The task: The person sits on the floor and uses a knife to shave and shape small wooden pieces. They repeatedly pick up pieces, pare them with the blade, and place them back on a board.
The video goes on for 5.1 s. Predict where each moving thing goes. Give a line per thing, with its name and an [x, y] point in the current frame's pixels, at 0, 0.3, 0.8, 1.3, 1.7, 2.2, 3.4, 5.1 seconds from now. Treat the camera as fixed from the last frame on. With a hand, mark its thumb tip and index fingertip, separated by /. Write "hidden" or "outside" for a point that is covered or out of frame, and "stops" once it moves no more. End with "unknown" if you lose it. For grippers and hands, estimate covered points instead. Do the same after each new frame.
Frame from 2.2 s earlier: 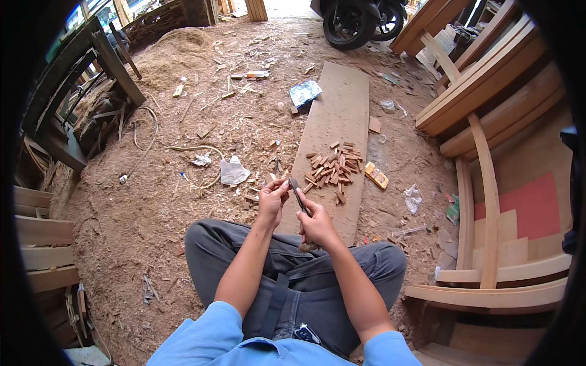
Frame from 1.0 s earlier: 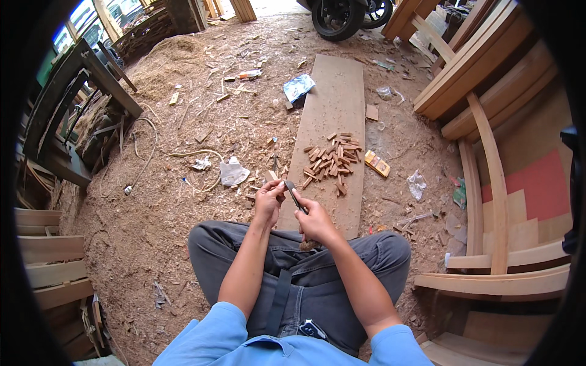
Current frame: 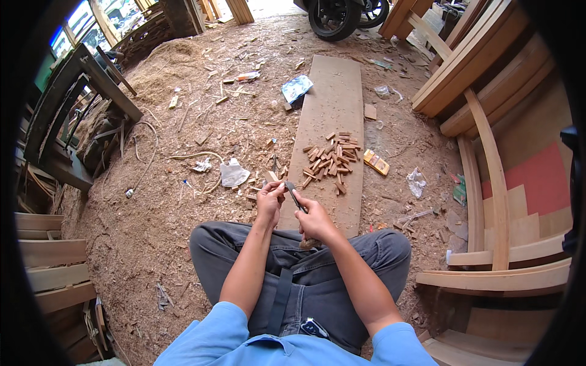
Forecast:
dark chisel-like knife with wooden handle: [301, 209] [303, 207] [300, 208] [302, 207] [302, 207] [303, 209] [305, 205] [346, 185]
small wooden peg: [283, 182] [285, 181] [283, 180] [285, 181] [285, 179] [286, 181] [289, 178] [293, 173]
left hand: [282, 184]/[283, 182] [284, 185]/[285, 181] [281, 183]/[285, 179] [286, 181]/[290, 178] [286, 182]/[289, 179] [286, 183]/[287, 180] [291, 180]/[292, 175] [293, 180]/[294, 176]
right hand: [296, 212]/[294, 191] [297, 210]/[296, 190] [296, 212]/[294, 191] [297, 210]/[296, 190] [297, 211]/[296, 190] [297, 212]/[296, 192] [298, 206]/[301, 187] [341, 174]/[352, 160]

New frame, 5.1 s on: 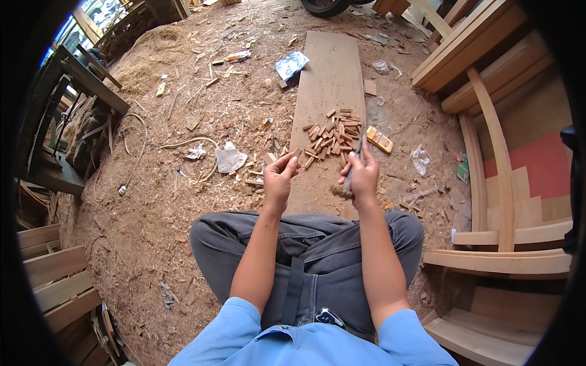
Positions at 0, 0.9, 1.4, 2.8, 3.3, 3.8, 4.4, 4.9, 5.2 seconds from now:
dark chisel-like knife with wooden handle: [353, 165] [304, 184] [350, 157] [302, 182] [304, 182] [304, 183] stops
small wooden peg: [296, 155] [280, 153] [302, 160] [280, 150] [283, 151] stops
left hand: [296, 162]/[297, 157] [279, 153]/[285, 149] [299, 162]/[299, 156] [275, 150]/[283, 151] [283, 154]/[284, 148] [285, 158]/[284, 151] [285, 158]/[284, 157] [286, 160]/[285, 158] [289, 163]/[288, 162]
right hand: [348, 153]/[358, 138] [299, 190]/[295, 163] [338, 151]/[349, 133] [294, 188]/[294, 160] [296, 186]/[297, 159] [298, 188]/[296, 162] [300, 189]/[298, 163] [302, 187]/[297, 163] [303, 187]/[300, 166]

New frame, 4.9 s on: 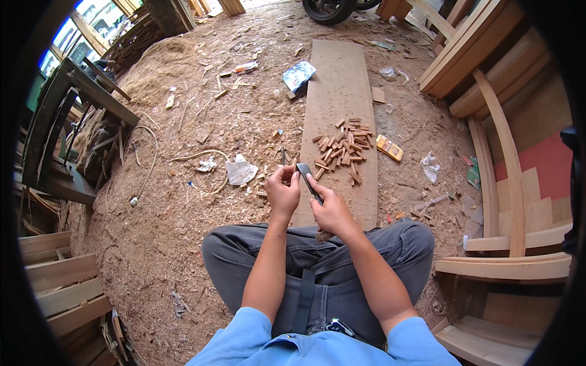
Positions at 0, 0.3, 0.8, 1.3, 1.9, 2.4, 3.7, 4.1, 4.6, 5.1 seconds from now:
small wooden peg: [294, 167] [295, 167] [295, 174] [296, 173] [304, 175] [293, 172] [291, 168] [291, 170] stops

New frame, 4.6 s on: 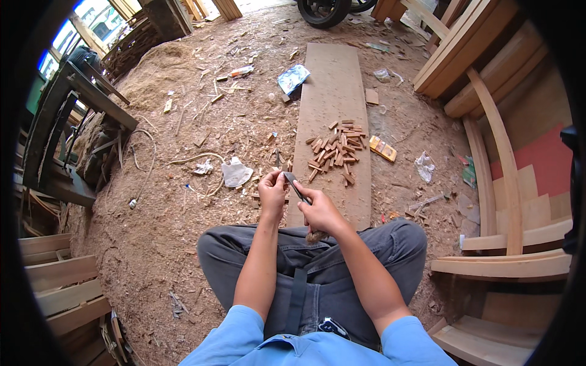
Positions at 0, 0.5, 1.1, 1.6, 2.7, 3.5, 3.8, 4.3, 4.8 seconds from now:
dark chisel-like knife with wooden handle: [305, 200] [303, 200] [309, 192] [304, 199] [306, 198] [306, 199] [306, 200] [309, 200] [341, 172]
small wooden peg: [281, 171] [280, 171] [290, 175] [282, 170] [285, 171] [287, 172] [284, 172] [285, 173] [297, 175]
left hand: [282, 172]/[285, 172] [280, 173]/[283, 172] [291, 177]/[292, 176] [280, 170]/[284, 168] [287, 175]/[287, 171] [288, 175]/[289, 171] [285, 174]/[286, 171] [286, 176]/[287, 172] [298, 179]/[298, 177]
right hand: [301, 204]/[295, 183] [299, 203]/[292, 181] [302, 193]/[301, 174] [299, 202]/[295, 181] [304, 201]/[298, 182] [304, 203]/[298, 182] [303, 204]/[297, 183] [305, 204]/[299, 183] [334, 170]/[342, 153]

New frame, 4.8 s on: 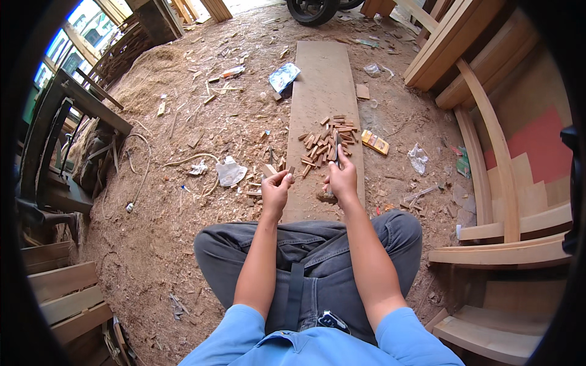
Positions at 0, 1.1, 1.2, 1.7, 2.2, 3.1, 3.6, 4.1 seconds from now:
dark chisel-like knife with wooden handle: [333, 167] [309, 180] [309, 179] [306, 182] [304, 183] [300, 187] [298, 189] [295, 190]
small wooden peg: [290, 171] [284, 164] [284, 164] [284, 161] [284, 162] [278, 161] stops
left hand: [291, 175]/[291, 173] [284, 167]/[280, 164] [283, 167]/[281, 164] [278, 164]/[282, 164] [282, 164]/[285, 165] [273, 165]/[276, 163] stops
right hand: [326, 165]/[334, 147] [300, 182]/[303, 157] [300, 182]/[302, 158] [297, 186]/[299, 161] [295, 188]/[296, 162] [291, 192]/[290, 167] [291, 193]/[289, 170] [290, 195]/[286, 171]

